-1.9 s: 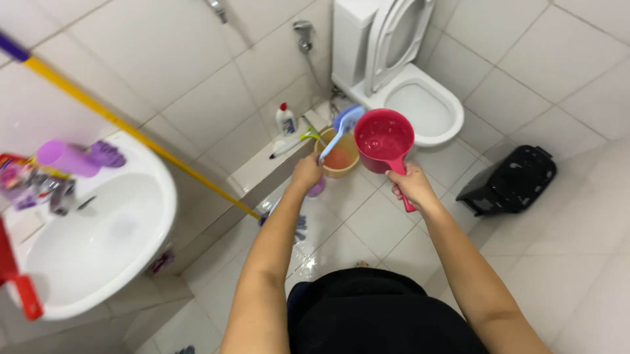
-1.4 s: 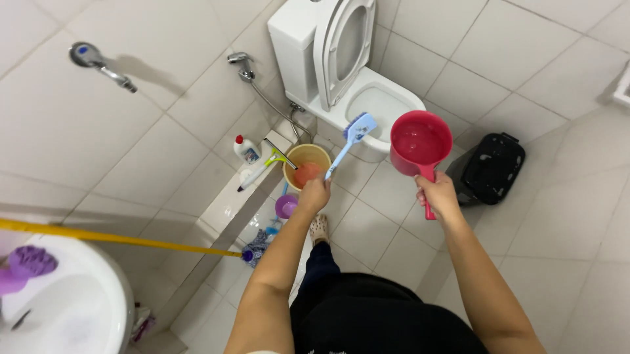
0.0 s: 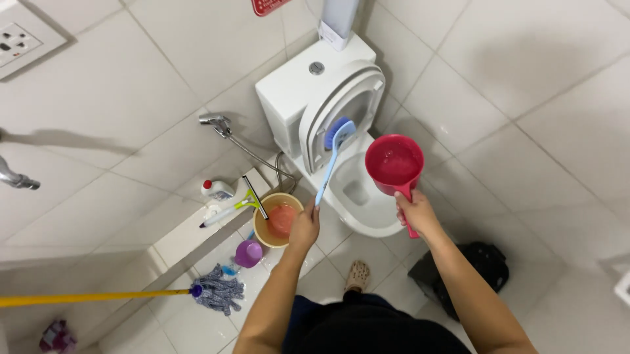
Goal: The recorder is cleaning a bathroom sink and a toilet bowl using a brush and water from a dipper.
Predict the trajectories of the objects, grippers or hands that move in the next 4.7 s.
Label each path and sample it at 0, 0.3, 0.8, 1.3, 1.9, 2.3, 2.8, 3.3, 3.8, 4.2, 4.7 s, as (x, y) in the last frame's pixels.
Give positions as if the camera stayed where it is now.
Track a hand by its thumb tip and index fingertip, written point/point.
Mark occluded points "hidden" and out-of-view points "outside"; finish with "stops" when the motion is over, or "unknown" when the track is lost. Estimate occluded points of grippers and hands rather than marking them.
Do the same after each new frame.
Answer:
light blue toilet brush: (332, 163) (348, 138) (353, 129) (346, 152) (351, 160) (354, 164) (328, 188) (347, 170) (375, 157) (399, 171) (393, 221)
red plastic water dipper: (395, 164) (394, 126) (411, 100) (407, 135) (410, 160) (397, 171) (368, 183) (393, 161) (429, 178) (445, 197) (433, 223)
left hand: (317, 209)/(317, 199) (339, 177)/(337, 170) (348, 168)/(344, 157) (337, 186)/(334, 179) (345, 193)/(341, 188) (348, 192)/(349, 177) (319, 216)/(321, 206) (343, 197)/(342, 187) (369, 179)/(370, 170) (387, 188)/(390, 182) (374, 239)/(379, 232)
right hand: (397, 193)/(400, 201) (402, 149)/(405, 155) (418, 118)/(420, 123) (412, 155)/(413, 160) (410, 182)/(412, 188) (399, 194)/(401, 200) (369, 203)/(375, 203) (392, 179)/(394, 185) (425, 195)/(425, 202) (441, 214)/(440, 219) (424, 239)/(427, 245)

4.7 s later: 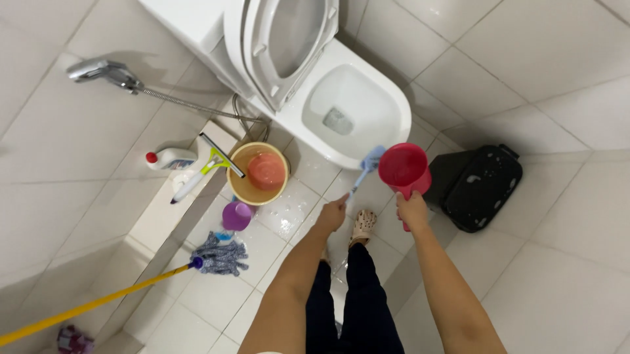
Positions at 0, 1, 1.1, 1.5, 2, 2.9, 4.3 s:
light blue toilet brush: (360, 177) (256, 225) (242, 230) (210, 224) (179, 198) (182, 197) (303, 172)
red plastic water dipper: (405, 170) (300, 214) (289, 218) (252, 213) (240, 202) (255, 209) (352, 194)
white toilet seat: (293, 34) (293, 34) (293, 34) (293, 34) (293, 34) (293, 34) (364, 112)
left hand: (344, 205)/(348, 194) (261, 260)/(265, 253) (249, 266)/(253, 256) (228, 265)/(234, 255) (223, 229)/(220, 235) (238, 237)/(227, 239) (336, 210)/(331, 211)
right hand: (398, 192)/(403, 198) (313, 223)/(309, 238) (302, 224)/(299, 243) (270, 231)/(276, 241) (284, 240)/(288, 232) (263, 96)/(272, 95) (399, 158)/(395, 163)

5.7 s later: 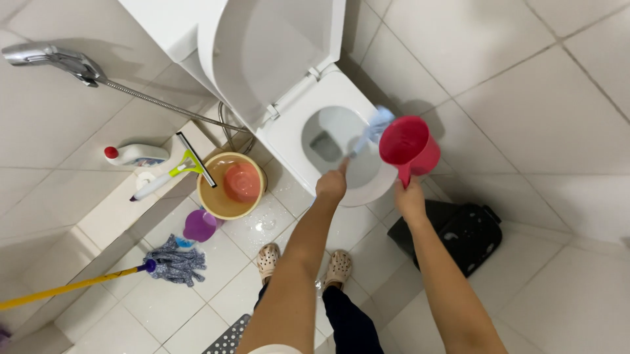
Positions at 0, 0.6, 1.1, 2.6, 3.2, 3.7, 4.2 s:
light blue toilet brush: (360, 144) (306, 138) (294, 180) (258, 107) (292, 71) (250, 127) (293, 55)
red plastic water dipper: (408, 147) (365, 109) (363, 171) (315, 40) (341, 5) (316, 39) outside
left hand: (338, 177)/(345, 154) (287, 163)/(296, 142) (285, 217)/(281, 199) (241, 160)/(240, 142) (275, 115)/(275, 98) (240, 175)/(238, 163) (278, 102)/(279, 93)
right hand: (398, 179)/(402, 176) (355, 149)/(363, 144) (358, 205)/(361, 202) (304, 82)/(305, 73) (317, 60)/(319, 50) (315, 89)/(315, 76) (334, 45)/(335, 33)

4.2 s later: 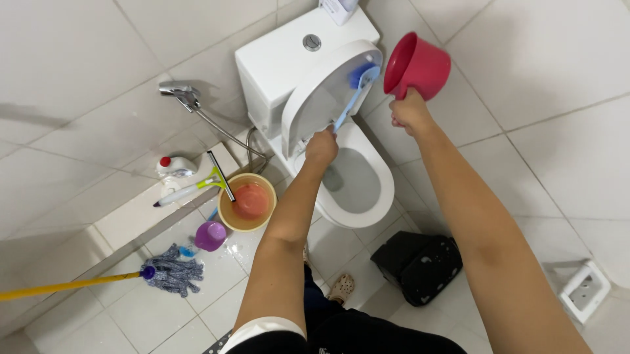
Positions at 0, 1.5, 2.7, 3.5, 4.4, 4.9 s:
light blue toilet brush: (352, 102) (286, 189) (345, 209) (343, 215) (371, 152) (335, 205)
red plastic water dipper: (416, 67) (409, 76) (418, 232) (397, 204) (452, 192) (415, 228)
white toilet lid: (329, 96) (328, 104) (359, 169) stops
left hand: (333, 135)/(333, 128) (272, 235)/(268, 224) (327, 243)/(327, 227) (318, 233)/(320, 220) (363, 176)/(363, 168) (324, 225)/(321, 224)
right hand: (392, 105)/(393, 96) (352, 63)/(357, 65) (380, 227)/(386, 225) (375, 228)/(378, 227) (411, 222)/(426, 210) (388, 258)/(398, 248)

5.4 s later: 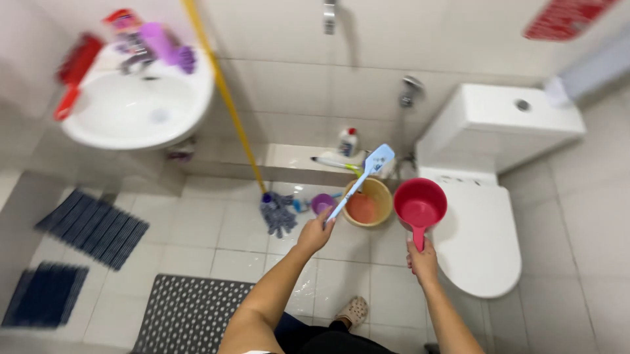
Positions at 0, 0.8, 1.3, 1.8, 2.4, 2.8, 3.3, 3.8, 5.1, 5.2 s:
light blue toilet brush: (354, 187) (19, 160) (22, 98) (11, 81) outside outside outside (16, 120) (26, 103) (28, 104)
red plastic water dipper: (420, 205) (78, 130) (94, 100) (68, 93) (108, 103) (101, 100) (102, 94) stops
chrome sink faucet lever: (136, 54) (136, 54) (136, 54) (115, 62) (129, 49) stops
left hand: (333, 220)/(330, 208) (49, 216)/(56, 206) (45, 139)/(42, 133) (34, 129)/(36, 127) outside/(3, 143) outside outside/(8, 130) (20, 137)/(34, 130) (118, 84)/(129, 84) (111, 83)/(120, 83)
right hand: (409, 239)/(412, 236) (115, 160)/(128, 144) (119, 111)/(127, 102) (55, 55)/(56, 47) (108, 100)/(120, 91) (114, 102)/(123, 95) (70, 86)/(67, 79) (80, 108)/(77, 101) (81, 110)/(85, 106) (85, 112)/(90, 108)

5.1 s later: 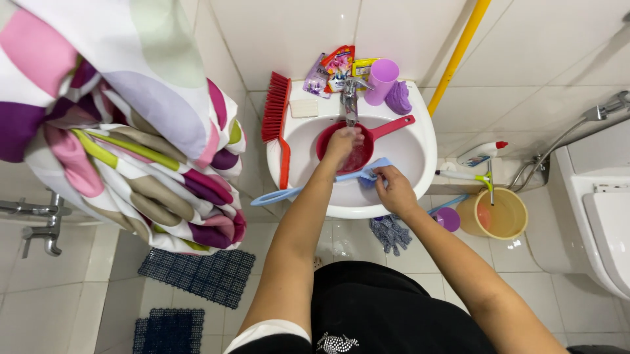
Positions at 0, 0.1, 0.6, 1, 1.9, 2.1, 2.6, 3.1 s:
light blue toilet brush: (337, 179) (335, 179) (319, 184) (323, 179) stops
left hand: (355, 131)/(362, 129) (355, 132)/(354, 130) (327, 130)/(313, 107) (328, 117)/(326, 109) (360, 136)/(357, 135) (367, 149)/(361, 137) (363, 134)/(364, 130) (361, 136)/(361, 126)
right hand: (378, 178)/(375, 172) (380, 179)/(377, 173) (379, 178)/(376, 172) (350, 142)/(345, 137) (355, 131)/(347, 135) (355, 134)/(347, 137) (363, 131)/(355, 134) (366, 132)/(354, 134)

